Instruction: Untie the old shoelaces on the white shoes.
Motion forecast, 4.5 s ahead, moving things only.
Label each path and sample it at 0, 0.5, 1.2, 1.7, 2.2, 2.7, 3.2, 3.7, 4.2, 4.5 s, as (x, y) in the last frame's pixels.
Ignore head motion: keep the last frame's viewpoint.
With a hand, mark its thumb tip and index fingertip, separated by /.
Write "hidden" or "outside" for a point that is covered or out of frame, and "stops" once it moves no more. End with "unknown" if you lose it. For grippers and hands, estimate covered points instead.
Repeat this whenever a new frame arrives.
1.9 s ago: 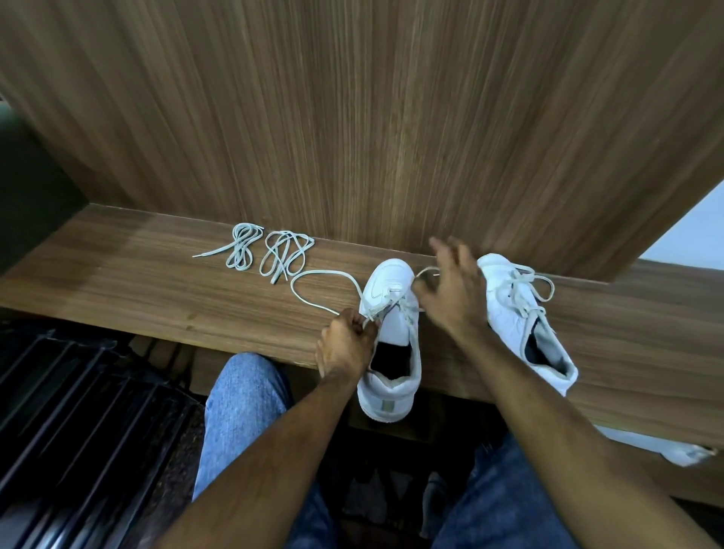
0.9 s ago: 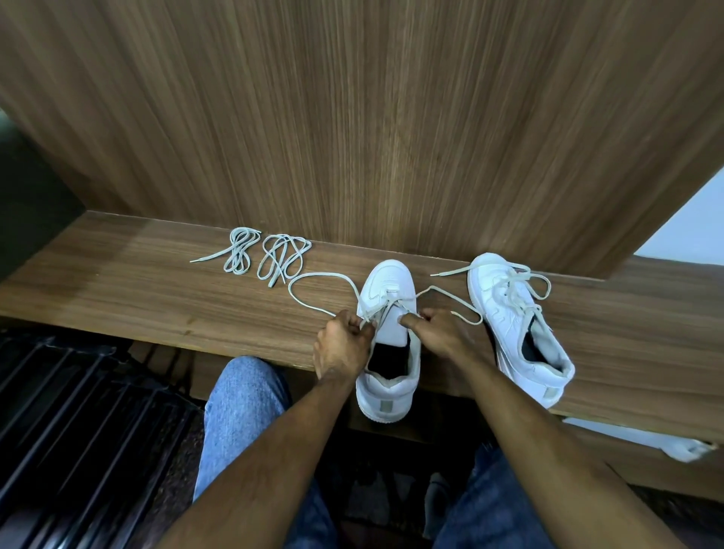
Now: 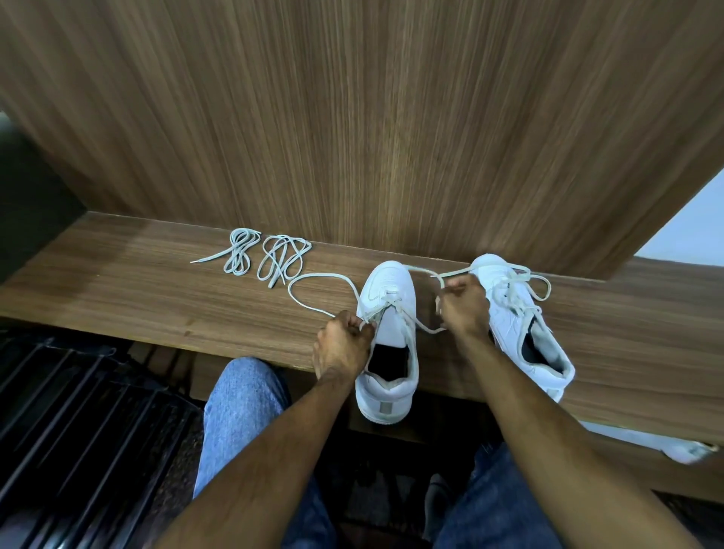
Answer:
old white shoelace: (396, 306) (387, 303) (401, 304) (397, 306) (379, 305) (382, 284) (337, 294) (370, 259) (318, 298) (300, 304)
left hand: (372, 320)/(364, 328) (364, 317)/(356, 336) (395, 300)/(389, 296) (394, 307)/(392, 299) (366, 281)/(355, 267) (349, 247)/(353, 252) (391, 309)/(391, 299) (352, 218)/(353, 222) (391, 295)/(390, 295) (360, 263)/(340, 252)
right hand: (439, 289)/(440, 289) (415, 323)/(413, 326) (413, 321)/(415, 325) (415, 319)/(417, 326) (414, 324)/(416, 327) (417, 325)/(417, 330) (414, 321)/(412, 317) (415, 323)/(423, 337) (416, 323)/(415, 327) (413, 322)/(411, 322)

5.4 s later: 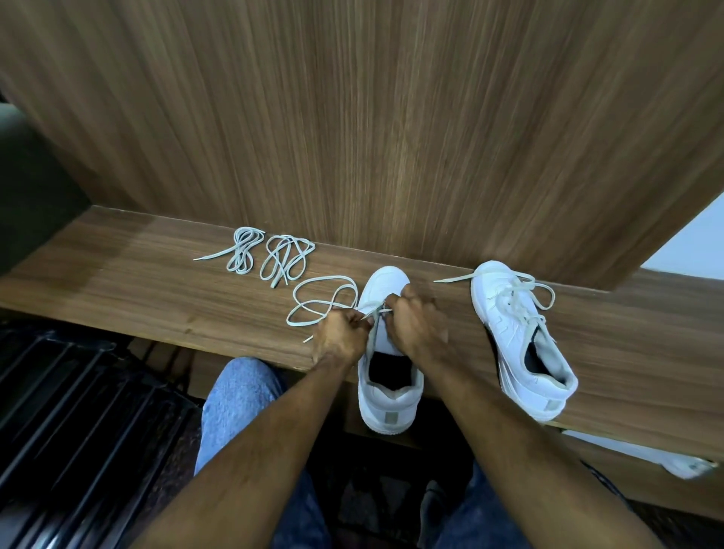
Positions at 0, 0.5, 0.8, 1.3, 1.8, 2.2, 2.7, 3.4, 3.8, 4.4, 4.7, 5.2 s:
old white shoelace: (334, 300) (348, 302) (348, 301) (361, 306) (405, 285) (378, 308) (394, 307) (442, 267) (445, 298) (443, 272) (434, 295) (465, 255)
right hand: (391, 311)/(392, 302) (396, 303)/(398, 287) (391, 290)/(385, 292) (392, 312)/(390, 284) (451, 238)/(445, 240) (386, 318)/(386, 308) (418, 274)/(414, 283) (485, 169)/(482, 169) (413, 317)/(414, 327) (452, 205)/(449, 211) (406, 307)/(406, 316) (473, 202)/(471, 206)

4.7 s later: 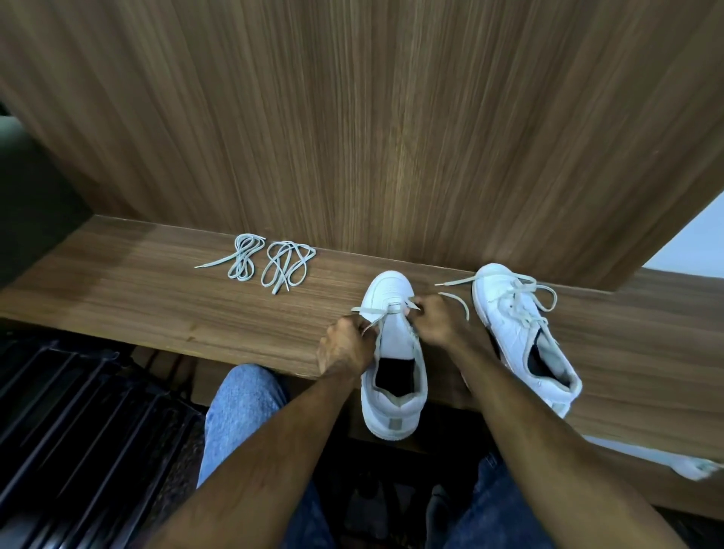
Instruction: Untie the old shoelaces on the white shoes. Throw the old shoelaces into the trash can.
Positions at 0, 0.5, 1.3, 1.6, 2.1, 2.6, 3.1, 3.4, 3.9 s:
white sneaker: (393, 353) (393, 354) (394, 352) (390, 340) (385, 330) stops
old white shoelace: (436, 299) (465, 259) (433, 317) (432, 337) (516, 294) (690, 406) (623, 521) (571, 543) (571, 543)
left hand: (376, 325)/(369, 328) (374, 324)/(372, 327) (377, 320)/(373, 321) (374, 309)/(371, 304) (552, 324)/(554, 309) outside outside/(701, 534) (679, 446)/(694, 449) (513, 369)/(510, 357)
right hand: (408, 311)/(408, 321) (472, 206)/(470, 210) (441, 335)/(428, 328) (447, 354)/(436, 346) (536, 264)/(542, 253) outside (708, 541)/(704, 536) (692, 522)/(693, 526) (538, 383)/(545, 357)

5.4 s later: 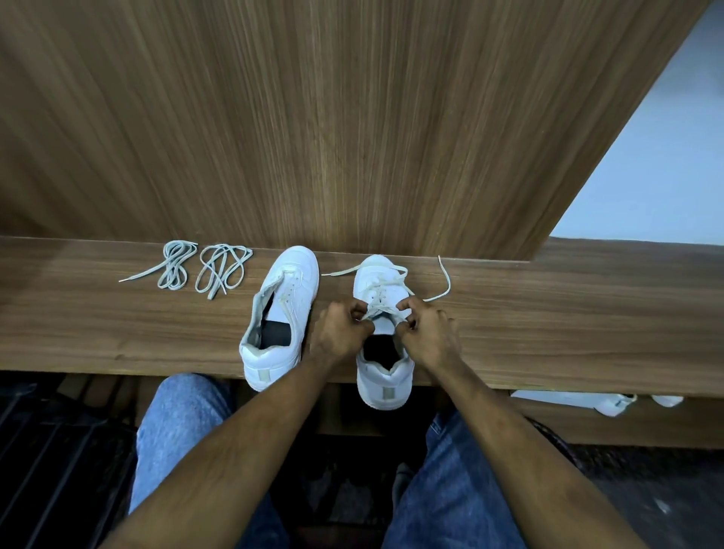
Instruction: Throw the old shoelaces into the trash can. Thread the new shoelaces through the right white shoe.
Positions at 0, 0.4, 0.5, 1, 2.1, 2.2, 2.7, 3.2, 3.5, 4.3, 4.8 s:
old white shoelace: (385, 294) (385, 296) (383, 296) (388, 268) (382, 292) (381, 292) (379, 276) (381, 294) (384, 298) (380, 300) (376, 297)
left hand: (370, 327)/(371, 313) (384, 310)/(381, 301) (380, 311)/(380, 293) (376, 262)/(382, 246) (309, 199)/(305, 188) (309, 209)/(309, 199) (383, 177)/(395, 170) (366, 300)/(363, 295) (371, 315)/(378, 299) (352, 299)/(364, 298) (344, 256)/(347, 262)
right hand: (402, 323)/(398, 302) (383, 315)/(386, 315) (383, 312)/(391, 311) (417, 260)/(417, 239) (490, 222)/(504, 210) (486, 238)/(494, 226) (383, 319)/(389, 305) (394, 319)/(402, 310) (399, 323)/(406, 316) (399, 324)/(403, 323) (396, 322)/(402, 328)

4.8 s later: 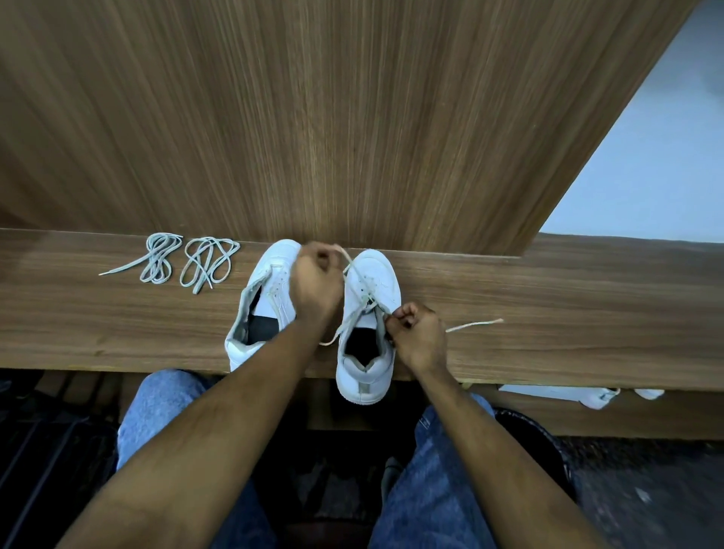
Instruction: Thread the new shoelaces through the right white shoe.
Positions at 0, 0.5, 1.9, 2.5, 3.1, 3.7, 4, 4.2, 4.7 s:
old white shoelace: (365, 292) (336, 277) (367, 292) (351, 295) (356, 297) (363, 296) (364, 291) (390, 282) (366, 291)
left hand: (333, 251)/(337, 257) (373, 305)/(370, 302) (366, 318)/(347, 321) (355, 314)/(340, 333) (355, 312)/(349, 318) (353, 316)/(344, 325) (351, 315)/(338, 331) (351, 315)/(341, 326) (353, 315)/(343, 323)
right hand: (385, 318)/(392, 324) (385, 318)/(390, 324) (386, 321)/(391, 322) (365, 305)/(368, 302) (365, 309)/(367, 303) (369, 306)/(372, 291) (378, 275)/(371, 284) (430, 248)/(427, 240) (370, 290)/(365, 294)

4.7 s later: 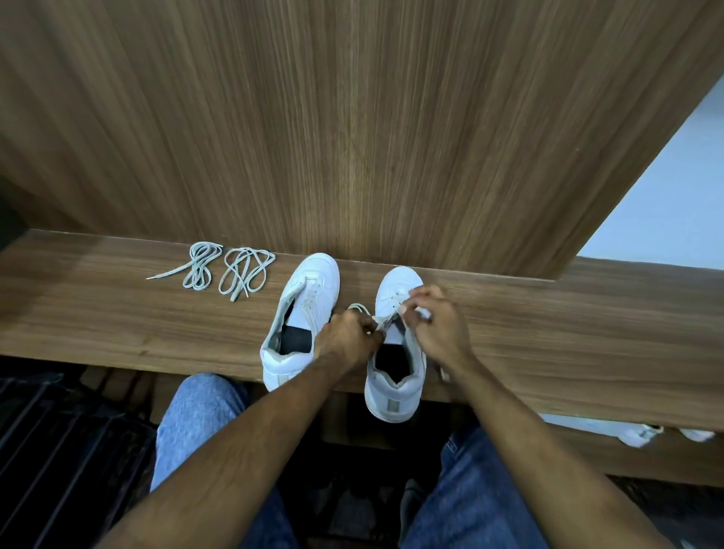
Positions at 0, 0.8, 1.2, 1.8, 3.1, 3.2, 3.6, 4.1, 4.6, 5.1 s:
old white shoelace: (398, 308) (397, 313) (396, 312) (393, 305) (389, 290) (389, 297) (352, 287) (376, 311) stops
left hand: (384, 331)/(374, 339) (376, 337)/(364, 349) (379, 328)/(380, 302) (385, 306)/(392, 300) (360, 225)/(358, 229) (368, 251)/(364, 239) (404, 309)/(400, 302) (373, 269)/(369, 259) (385, 321)/(376, 337) (386, 322)/(378, 334)
right hand: (403, 307)/(398, 311) (408, 325)/(416, 336) (413, 323)/(416, 338) (412, 322)/(415, 333) (413, 325)/(416, 337) (414, 325)/(416, 337) (414, 327)/(417, 338) (412, 326)/(415, 335) (408, 329)/(406, 301) (422, 315)/(424, 310)

